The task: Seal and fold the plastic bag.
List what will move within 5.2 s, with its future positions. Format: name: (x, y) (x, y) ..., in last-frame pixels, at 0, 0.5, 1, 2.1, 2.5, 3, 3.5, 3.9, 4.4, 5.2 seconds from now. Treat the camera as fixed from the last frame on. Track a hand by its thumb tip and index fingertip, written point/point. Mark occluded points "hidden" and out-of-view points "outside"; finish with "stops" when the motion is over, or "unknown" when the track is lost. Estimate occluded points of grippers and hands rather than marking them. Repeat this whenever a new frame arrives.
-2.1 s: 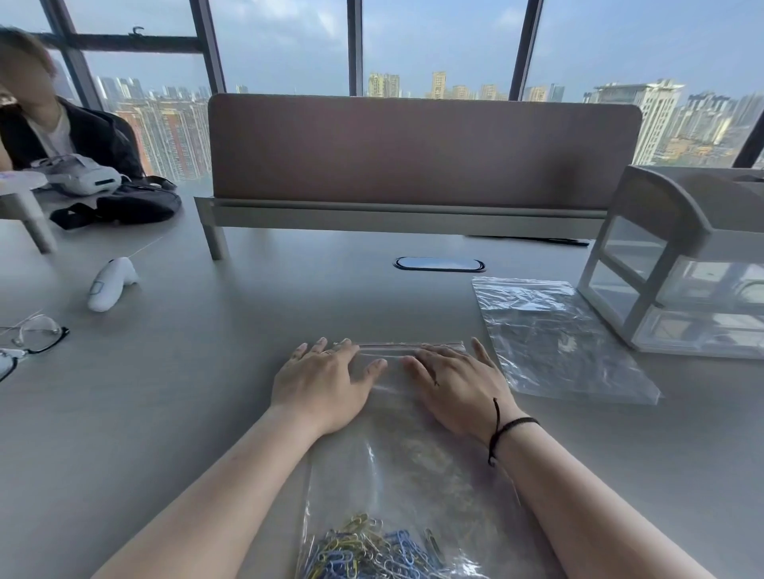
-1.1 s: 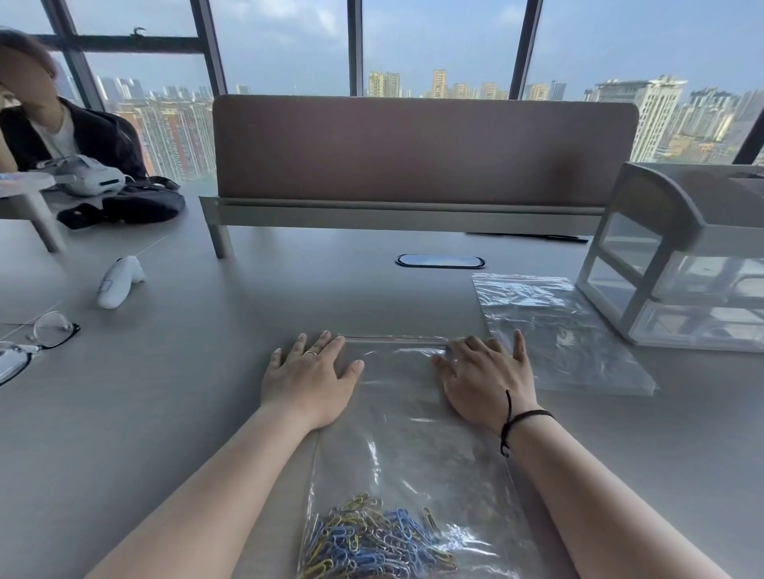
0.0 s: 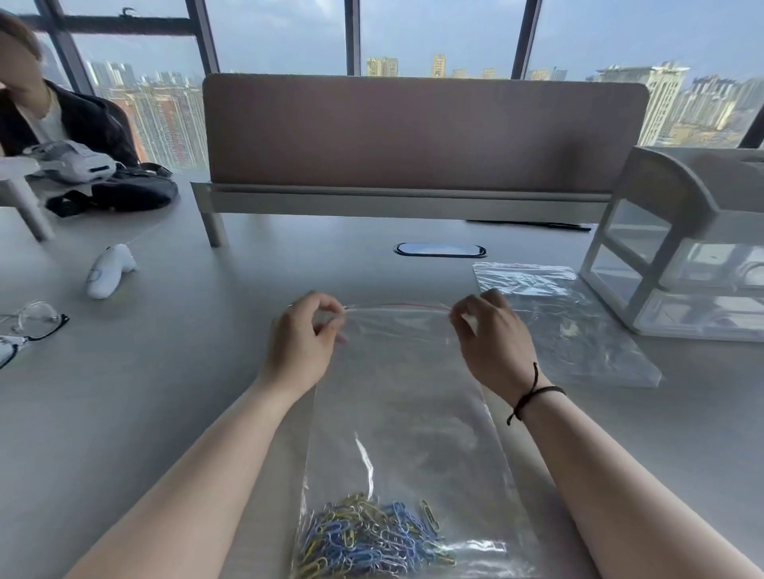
clear zip bag with paper clips: (402, 439) (403, 391) (405, 467) (407, 452) (402, 439) (400, 437) (406, 450) (401, 455) (391, 451) (395, 434)
left hand: (334, 319)/(337, 318) (326, 286)/(314, 279) (304, 527)/(304, 517) (347, 391)/(329, 345) (342, 393)/(336, 393) (330, 392)/(319, 392) (318, 468)/(315, 468) (344, 430)/(326, 440) (372, 489)/(387, 395) (386, 463)/(395, 396)
right hand: (454, 316)/(452, 318) (483, 274)/(482, 276) (514, 545)/(523, 559) (464, 413)/(466, 380) (440, 413)/(449, 382) (470, 399)/(487, 393) (508, 457)/(497, 468) (467, 424)/(473, 423) (384, 471)/(391, 399) (407, 414)/(413, 358)

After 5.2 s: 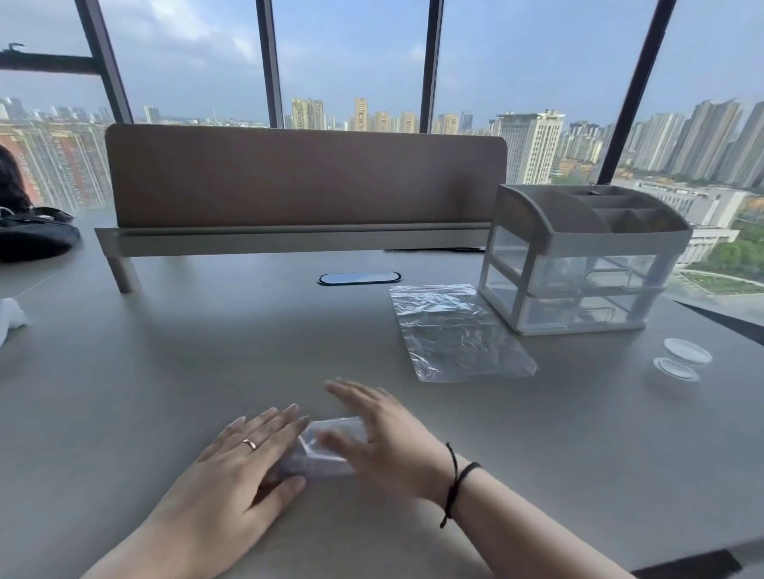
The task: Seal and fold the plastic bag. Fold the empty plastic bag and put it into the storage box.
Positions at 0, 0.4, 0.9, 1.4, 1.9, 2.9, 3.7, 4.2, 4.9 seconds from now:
clear zip bag with paper clips: (308, 449) (333, 434) (300, 354) (287, 358) stops
empty clear zip bag: (456, 331) (457, 330) (457, 328) (459, 330) (461, 329) (461, 334) (459, 333) (454, 344) (478, 449)
left hand: (298, 476)/(310, 416) (306, 459)/(335, 434) (292, 363)/(303, 354) (345, 404)/(340, 374) (443, 385)/(435, 361) (422, 369)/(435, 359) (430, 370)/(431, 372) (414, 381)/(416, 383) (395, 491)/(412, 494)
right hand: (319, 429)/(326, 378) (415, 378)/(427, 365) (411, 381)/(430, 382) (419, 378)/(423, 378) (518, 348)/(544, 360) (519, 357)/(516, 344) (486, 357)/(502, 354) (505, 387)/(509, 394) (566, 470)/(569, 470)

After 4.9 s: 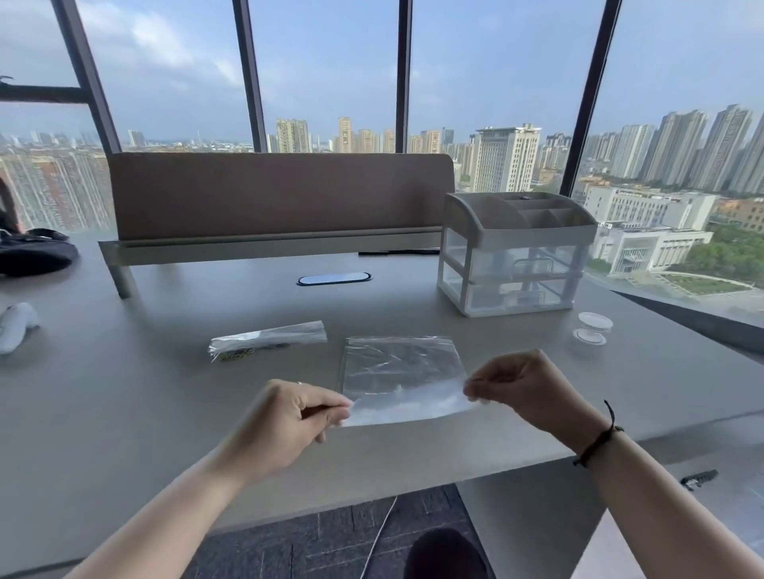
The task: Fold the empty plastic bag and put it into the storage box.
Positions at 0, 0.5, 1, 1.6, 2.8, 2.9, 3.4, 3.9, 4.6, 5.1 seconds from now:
empty clear zip bag: (403, 380) (408, 396) (413, 396) (405, 383) (404, 366) (403, 368) (402, 374) (395, 368) stops
left hand: (344, 413)/(354, 411) (355, 433)/(364, 423) (360, 397)/(367, 398) (349, 343)/(350, 352) (402, 396)/(406, 371) (401, 397)/(405, 370) (370, 411)/(371, 417) (347, 382)/(364, 379) (353, 355)/(350, 357) (379, 367)/(370, 351)
right hand: (465, 390)/(468, 391) (479, 405)/(478, 404) (477, 381)/(494, 396) (431, 337)/(441, 347) (393, 386)/(388, 356) (395, 388)/(392, 356) (389, 398)/(393, 362) (431, 396)/(418, 385) (434, 353)/(442, 357) (443, 360)/(439, 345)

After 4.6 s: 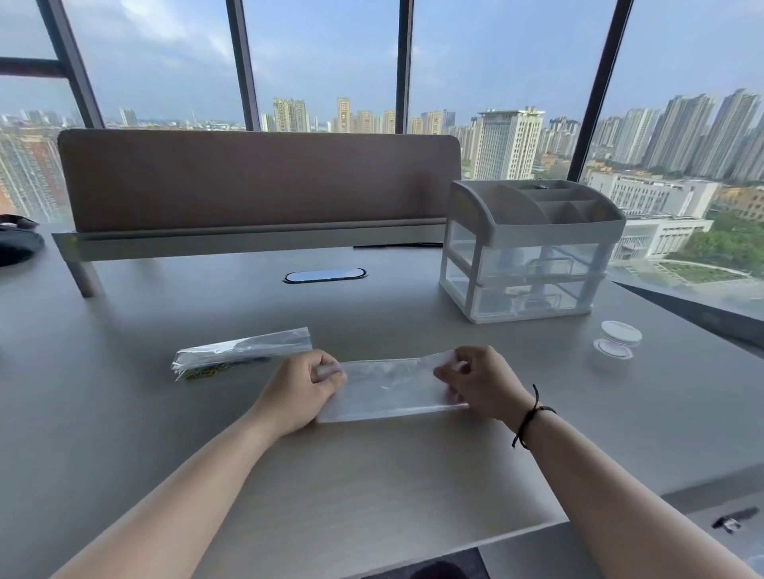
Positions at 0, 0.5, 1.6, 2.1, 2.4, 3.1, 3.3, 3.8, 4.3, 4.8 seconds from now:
empty clear zip bag: (389, 387) (392, 394) (467, 365) (468, 344) (467, 345) (494, 323) (527, 319) (563, 297) (556, 328) (526, 297)
clear lower storage box drawer: (525, 295) (525, 295) (525, 295) (525, 295) (531, 289) (567, 329) (576, 331) (569, 332) (569, 332) (565, 314)
left hand: (342, 376)/(338, 378) (372, 391)/(361, 371) (470, 357)/(474, 351) (472, 344)/(474, 341) (474, 346)/(475, 340) (498, 324)/(498, 317) (529, 318)/(527, 311) (553, 289)/(538, 278) (551, 313)/(541, 299) (533, 324)/(527, 313)
right hand: (437, 372)/(446, 376) (448, 380)/(443, 361) (520, 336)/(528, 336) (550, 286)/(538, 306) (539, 282)/(536, 296) (577, 322)/(579, 335) (596, 321)/(596, 343) (599, 305)/(611, 288) (606, 302)/(609, 308) (567, 315)/(584, 304)

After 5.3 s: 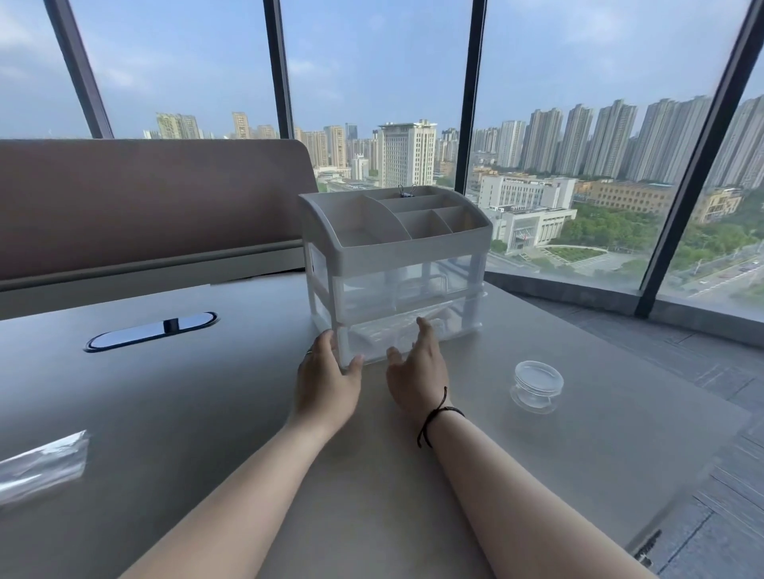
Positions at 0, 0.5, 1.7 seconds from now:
clear lower storage box drawer: (403, 327) (397, 327) (273, 423)
left hand: (360, 356)/(339, 334) (359, 369)/(342, 342) outside
right hand: (393, 346)/(420, 317) (387, 354)/(407, 321) outside

